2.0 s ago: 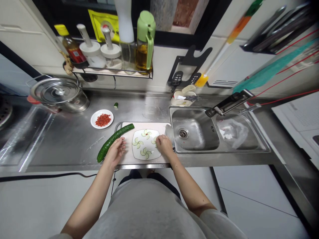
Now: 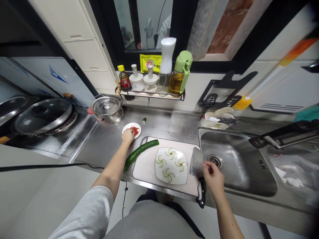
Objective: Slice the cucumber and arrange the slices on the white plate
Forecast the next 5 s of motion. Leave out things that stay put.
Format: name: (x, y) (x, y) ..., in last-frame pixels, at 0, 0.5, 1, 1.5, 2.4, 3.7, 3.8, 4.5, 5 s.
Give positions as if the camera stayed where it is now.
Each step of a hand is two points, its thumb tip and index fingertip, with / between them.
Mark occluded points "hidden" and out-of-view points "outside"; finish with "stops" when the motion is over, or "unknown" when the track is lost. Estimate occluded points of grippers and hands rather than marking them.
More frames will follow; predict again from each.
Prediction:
small red chili piece: hidden (140, 131) (162, 147) (168, 155) (171, 174) stops
left hand: (135, 132)/(135, 132) (141, 132)/(141, 131) (161, 146)/(161, 144) (168, 155)/(166, 153) (164, 164)/(163, 162) (161, 164)/(160, 162) (161, 164)/(160, 162) (160, 163)/(159, 162) (161, 167)/(161, 166)
right hand: (203, 164)/(203, 164) (190, 157)/(189, 157) (169, 149)/(167, 150) (170, 154)/(168, 156) (172, 173)/(171, 176) (170, 174)/(170, 175) (170, 174)/(170, 175) (168, 171)/(168, 174) (170, 174)/(169, 176)

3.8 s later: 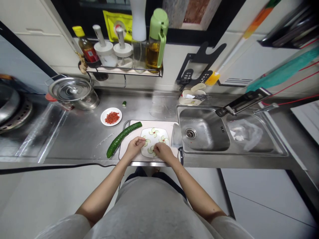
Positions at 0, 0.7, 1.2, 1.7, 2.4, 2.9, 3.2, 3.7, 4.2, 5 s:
left hand: (146, 142)/(145, 141) (145, 142)/(144, 141) (146, 145)/(146, 144) (147, 152)/(152, 150) (148, 152)/(153, 151) (140, 143)/(144, 140) (122, 129)/(123, 125) (112, 118)/(112, 116) (112, 115)/(113, 116) (153, 148)/(151, 148)
right hand: (156, 149)/(155, 150) (153, 148)/(153, 150) (155, 150)/(155, 151) (155, 150)/(154, 151) (156, 150)/(155, 151) (161, 146)/(159, 147) (169, 140)/(168, 139) (172, 137)/(171, 136) (171, 136)/(170, 136) (154, 147)/(152, 148)

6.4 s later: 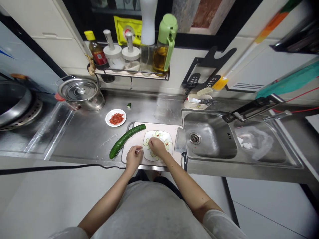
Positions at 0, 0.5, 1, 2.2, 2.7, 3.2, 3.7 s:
white square plate: (158, 145) (158, 145) (158, 145) (159, 146) (160, 147) (162, 149) (162, 151)
small red chili piece: (157, 154) (157, 154) (157, 154) (157, 154) (157, 154) (158, 159) (158, 161)
left hand: (141, 150)/(141, 148) (141, 150)/(142, 149) (141, 150)/(142, 148) (145, 153)/(143, 147) (147, 153)/(145, 149) (145, 157)/(143, 150) (145, 158)/(142, 151)
right hand: (150, 141)/(150, 144) (150, 142)/(150, 144) (150, 142)/(150, 144) (172, 155)/(172, 151) (172, 157)/(171, 151) (176, 161)/(176, 156) (176, 162)/(177, 157)

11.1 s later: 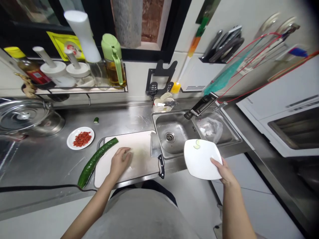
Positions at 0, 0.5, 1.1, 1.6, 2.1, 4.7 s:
white square plate: (203, 159) (185, 171) (144, 144) (134, 122) stops
left hand: (131, 152)/(132, 149) (175, 149)/(177, 147) (115, 181)/(118, 187) (124, 189)/(117, 198) (123, 187)/(119, 194) (111, 148)/(112, 141)
right hand: (209, 158)/(212, 154) (190, 159)/(188, 153) (151, 139)/(152, 135) (141, 120)/(142, 117) (140, 122)/(146, 121) unknown

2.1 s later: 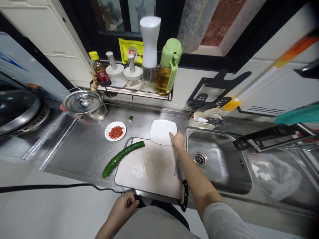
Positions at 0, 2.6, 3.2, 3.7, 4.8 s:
long green cucumber: (121, 155) (122, 157) (131, 161) (130, 160) (129, 158)
cleaver with black handle: (181, 175) (181, 175) (188, 176) (185, 181) (168, 177)
left hand: (138, 200)/(132, 205) (136, 152)/(138, 145) (145, 162)/(149, 155) (146, 162)/(149, 154) (138, 156)/(140, 151)

